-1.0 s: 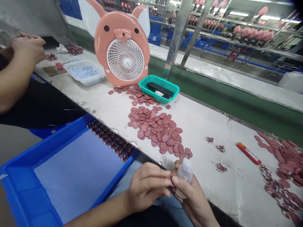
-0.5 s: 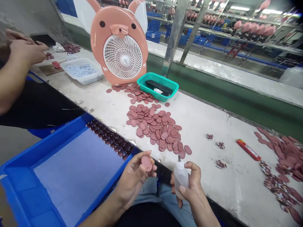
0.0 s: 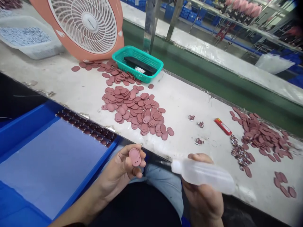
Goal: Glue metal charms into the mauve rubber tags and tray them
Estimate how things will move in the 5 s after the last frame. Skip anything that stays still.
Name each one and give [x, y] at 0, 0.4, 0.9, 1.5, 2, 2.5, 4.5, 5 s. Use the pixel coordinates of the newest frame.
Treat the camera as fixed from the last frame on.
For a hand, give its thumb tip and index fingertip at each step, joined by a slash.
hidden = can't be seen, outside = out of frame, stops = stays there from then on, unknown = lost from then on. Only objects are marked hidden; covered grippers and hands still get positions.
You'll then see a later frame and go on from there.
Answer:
translucent glue bottle with needle tip: [204, 175] [194, 194] [195, 195] [195, 195] [195, 192] [194, 189] [177, 114] [177, 114]
mauve rubber tag: [135, 157] [139, 161] [139, 162] [139, 163] [139, 163] [139, 163] hidden hidden
left hand: [130, 160]/[138, 148] [138, 165]/[144, 152] stops
right hand: [201, 182]/[191, 157] [195, 225]/[185, 172] unknown

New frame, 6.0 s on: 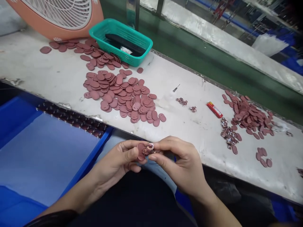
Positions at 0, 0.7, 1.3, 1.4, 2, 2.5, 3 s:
mauve rubber tag: [141, 151] [138, 153] [136, 159] [135, 163] [134, 155] [132, 155] [127, 154]
small metal charm: [150, 149] [143, 154] [142, 169] [141, 179] [140, 160] [137, 160] [132, 158]
left hand: [141, 149]/[146, 146] [139, 150]/[144, 150] [138, 163]/[145, 155] [138, 172]/[145, 158] [134, 155]/[143, 152] [135, 153]/[140, 149] [132, 154]/[137, 149]
right hand: [148, 155]/[148, 149] [146, 161]/[141, 155] [148, 171]/[142, 168] [148, 176]/[142, 174] [142, 181]/[141, 148] [141, 163]/[137, 158] [135, 162]/[132, 159]

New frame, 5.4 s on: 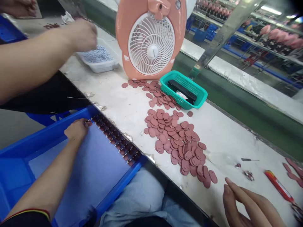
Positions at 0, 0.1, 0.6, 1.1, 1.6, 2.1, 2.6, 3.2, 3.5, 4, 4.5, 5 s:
translucent glue bottle with needle tip: [223, 160] [223, 160] [222, 156] [238, 198] outside [222, 223] [225, 226] [216, 213] outside outside outside outside
mauve rubber tag: hidden hidden hidden hidden outside outside [200, 219] [194, 223] [182, 199] [201, 223] outside outside
left hand: [95, 121]/[89, 122] [96, 122]/[87, 122] [159, 160]/[160, 146] [162, 150]/[163, 149] [204, 226]/outside outside/[187, 219] outside/[193, 225] outside/[192, 209] [183, 207]/[179, 187] outside/[197, 207] outside/[198, 213] outside/[199, 213]
right hand: [228, 187]/[228, 186] [234, 184]/[239, 183] [217, 156]/[218, 153] [221, 195]/[222, 181] outside/[207, 226] outside/[201, 209] outside/[206, 212] [210, 221]/[202, 196] outside/[224, 213] outside outside outside

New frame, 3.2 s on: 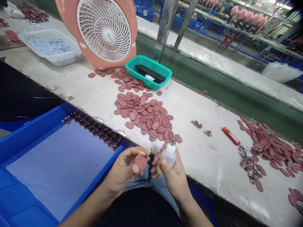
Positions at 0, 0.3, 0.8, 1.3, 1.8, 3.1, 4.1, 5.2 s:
translucent glue bottle with needle tip: [168, 158] [178, 167] [201, 190] [194, 188] [200, 191] [203, 151] [189, 128] [189, 128]
mauve rubber tag: [141, 162] [136, 152] [145, 160] [145, 162] [145, 163] [141, 155] [145, 152] [158, 165]
small metal charm: [208, 132] [208, 132] [208, 132] [208, 132] [208, 132] [208, 132] [218, 131] [164, 162]
left hand: [139, 169]/[143, 156] [132, 153]/[138, 146] [142, 164]/[148, 154] [144, 166]/[147, 157] [143, 166]/[147, 156] [143, 155]/[142, 148] [148, 151]/[145, 145] [158, 159]/[159, 167]
right hand: [158, 161]/[162, 152] [173, 173]/[175, 158] [203, 201]/[190, 170] [192, 198]/[184, 169] [193, 202]/[186, 170] [227, 152]/[198, 139] [210, 127]/[212, 128] [168, 169]/[165, 163]

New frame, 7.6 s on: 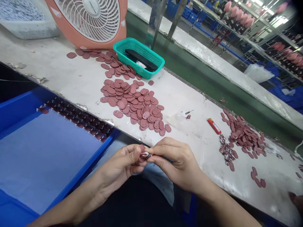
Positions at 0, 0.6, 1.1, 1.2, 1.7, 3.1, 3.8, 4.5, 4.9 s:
translucent glue bottle with needle tip: [176, 119] [176, 119] [176, 119] [176, 119] [176, 119] [179, 119] [155, 147] [196, 155] [187, 173]
mauve rubber tag: [142, 152] [137, 149] [131, 125] [125, 125] [48, 119] [51, 114] stops
small metal charm: [146, 155] [141, 153] [124, 131] [117, 132] [38, 121] [46, 112] stops
mauve rubber tag: [118, 114] [118, 114] [118, 114] [118, 114] [118, 114] [118, 114] [138, 163] [135, 147] [137, 149]
left hand: [146, 151]/[144, 153] [136, 145]/[142, 150] [131, 136]/[126, 134] [127, 133]/[124, 133] [51, 117]/[50, 118] [112, 125]/[117, 117] [134, 158]/[143, 162] [134, 146]/[139, 139] [139, 150]/[141, 141]
right hand: [148, 158]/[143, 155] [144, 157]/[139, 153] [129, 136]/[127, 129] [125, 135]/[122, 129] [133, 147]/[126, 145] [176, 120]/[177, 119] [138, 168]/[146, 147] [200, 162]/[188, 146] [191, 180]/[179, 157]

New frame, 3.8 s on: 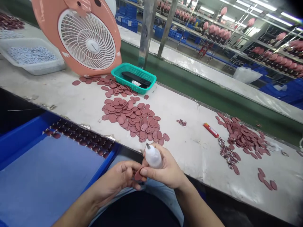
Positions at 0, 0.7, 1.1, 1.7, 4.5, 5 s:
translucent glue bottle with needle tip: [154, 157] [192, 161] [185, 179] [183, 179] [179, 139] [179, 139]
mauve rubber tag: [140, 175] [136, 159] [138, 161] [138, 163] hidden [137, 168]
small metal charm: hidden [161, 84] [161, 84] [161, 84] [213, 92] [148, 163]
left hand: [135, 169]/[144, 174] [134, 158]/[139, 151] [139, 161]/[141, 153] [139, 163]/[142, 154] unknown
right hand: [139, 179]/[146, 158] [194, 167]/[183, 153] [186, 185]/[176, 165] [181, 182]/[174, 164] [215, 88]/[213, 89] [147, 169]/[146, 164]

